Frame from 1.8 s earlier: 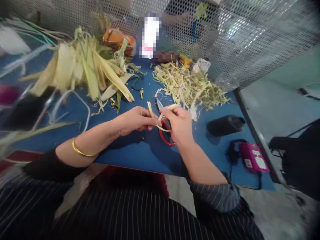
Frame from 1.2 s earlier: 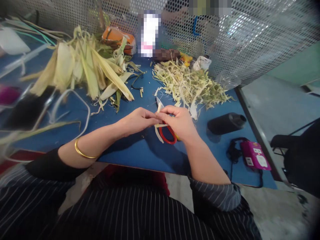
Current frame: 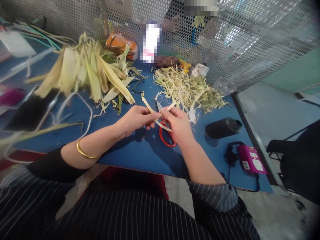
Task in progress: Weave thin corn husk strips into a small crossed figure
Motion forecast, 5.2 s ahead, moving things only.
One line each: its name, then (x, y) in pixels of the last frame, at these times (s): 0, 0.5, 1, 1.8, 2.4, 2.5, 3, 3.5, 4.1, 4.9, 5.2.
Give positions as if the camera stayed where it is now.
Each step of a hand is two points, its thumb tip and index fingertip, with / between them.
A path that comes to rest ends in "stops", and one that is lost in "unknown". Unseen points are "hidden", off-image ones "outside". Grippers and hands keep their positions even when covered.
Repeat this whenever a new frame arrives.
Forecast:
crossed woven corn husk figure: (158, 118) (159, 120) (152, 112) (153, 110) (154, 110) (156, 112) (156, 118) (158, 125) (155, 112) (153, 107) (156, 104)
left hand: (163, 115)/(159, 121) (163, 120)/(160, 126) (158, 112)/(151, 121) (156, 114)/(156, 109) (157, 111)/(160, 108) (158, 113)/(160, 112) (158, 121)/(156, 126) (156, 133)/(153, 138) (160, 113)/(159, 116) (156, 110)/(155, 106) (156, 113)/(157, 101)
right hand: (162, 110)/(161, 113) (167, 108)/(163, 112) (161, 114)/(162, 120) (154, 126)/(146, 123) (163, 110)/(161, 109) (164, 110)/(162, 110) (163, 112)/(169, 100) (156, 116)/(157, 121) (161, 112)/(161, 113) (154, 116)/(154, 127) (161, 115)/(159, 122)

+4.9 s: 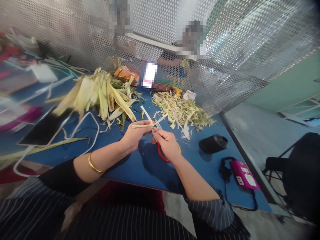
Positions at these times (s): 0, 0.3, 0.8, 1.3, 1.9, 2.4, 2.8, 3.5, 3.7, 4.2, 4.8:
crossed woven corn husk figure: (153, 125) (155, 122) (154, 125) (154, 128) (153, 130) (153, 126) (152, 129) (155, 139) (157, 142) (155, 129) (155, 129)
left hand: (155, 127)/(154, 124) (156, 130)/(156, 119) (155, 123)/(155, 122) (155, 126)/(159, 127) (153, 128)/(156, 128) (156, 125)/(157, 125) (156, 128)/(155, 127) (158, 143)/(156, 151) (155, 143)/(155, 151) (156, 132)/(162, 129) (157, 130)/(160, 128)
right hand: (153, 132)/(153, 142) (159, 131)/(157, 137) (158, 134)/(158, 136) (160, 132)/(157, 133) (160, 132)/(158, 136) (163, 131)/(161, 131) (163, 131)/(159, 134) (157, 132)/(158, 127) (157, 134)/(157, 136) (160, 135)/(157, 133) (152, 141)/(146, 139)

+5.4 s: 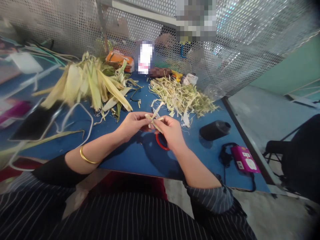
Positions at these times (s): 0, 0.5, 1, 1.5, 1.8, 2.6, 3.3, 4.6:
left hand: (155, 120)/(158, 117) (152, 115)/(151, 113) (151, 124)/(154, 124) (155, 126)/(156, 124) (154, 121)/(154, 117) (152, 121)/(150, 118) (153, 122)/(149, 119) (154, 126)/(155, 124)
right hand: (155, 120)/(156, 124) (156, 118)/(156, 120) (156, 120)/(153, 121) (157, 120)/(158, 124) (155, 119)/(158, 124) (156, 118)/(156, 118) (157, 122)/(156, 125) (156, 122)/(157, 118)

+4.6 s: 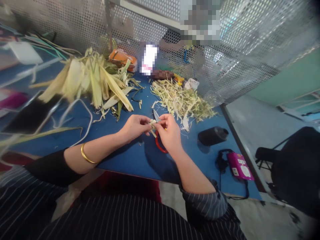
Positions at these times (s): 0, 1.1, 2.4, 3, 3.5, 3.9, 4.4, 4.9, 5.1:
crossed woven corn husk figure: (152, 125) (157, 133) (152, 124) (150, 116) (152, 116) (152, 117) (152, 116) (151, 118) (149, 119)
left hand: (154, 127)/(155, 125) (159, 133)/(157, 138) (157, 125)/(154, 128) (154, 121)/(154, 122) (155, 121)/(155, 122) (154, 118)/(154, 120) (153, 116)/(152, 115) (155, 119)/(154, 122) (154, 119)/(152, 121)
right hand: (156, 123)/(158, 120) (157, 120)/(157, 125) (165, 119)/(164, 117) (151, 130)/(146, 129) (153, 127)/(149, 125) (151, 130)/(148, 130) (156, 125)/(157, 119) (155, 124)/(154, 129) (154, 126)/(153, 131)

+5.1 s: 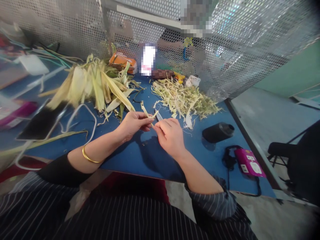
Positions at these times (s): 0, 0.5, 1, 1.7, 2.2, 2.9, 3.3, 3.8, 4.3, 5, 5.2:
crossed woven corn husk figure: (151, 119) (158, 137) (157, 140) (155, 127) (155, 127) (153, 120) (156, 119) (153, 118) (152, 118) (156, 130) (156, 132)
left hand: (156, 120)/(154, 121) (163, 132)/(157, 139) (162, 139)/(160, 144) (159, 124)/(157, 130) (159, 123)/(160, 129) (154, 119)/(156, 122) (154, 117)/(161, 118) (158, 119)/(157, 119) (157, 117)/(156, 120) (161, 128)/(160, 131) (161, 131)/(159, 135)
right hand: (156, 126)/(156, 131) (158, 123)/(157, 126) (157, 124)/(157, 128) (159, 122)/(159, 123) (165, 118)/(163, 121) (156, 126)/(154, 130) (158, 123)/(153, 123) (158, 123)/(159, 129) (162, 122)/(161, 128) (162, 121)/(164, 125) (161, 121)/(159, 119)

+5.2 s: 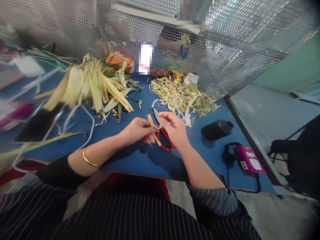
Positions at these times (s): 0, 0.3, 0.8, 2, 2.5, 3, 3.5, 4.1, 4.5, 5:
crossed woven corn husk figure: (154, 131) (156, 133) (150, 117) (155, 128) (149, 113) (150, 128) stops
wide pale corn husk strip: (187, 117) (187, 117) (187, 117) (187, 117) (186, 115) (209, 96) (191, 91) (158, 80) (152, 99) (148, 100)
left hand: (159, 130)/(157, 134) (160, 133)/(159, 140) (149, 111)/(155, 115) (159, 128)/(158, 130) (148, 118)/(150, 111) (152, 134)/(155, 122) (178, 104)/(178, 99) (162, 84)/(157, 88) (158, 105)/(156, 105) (140, 91)/(141, 91)
right hand: (158, 120)/(156, 118) (154, 123)/(155, 128) (165, 117)/(162, 118) (159, 120)/(159, 123) (186, 109)/(185, 108) (213, 95)/(215, 89) (191, 90)/(194, 83) (189, 97)/(186, 97) (158, 111)/(157, 116) (163, 109)/(162, 112)

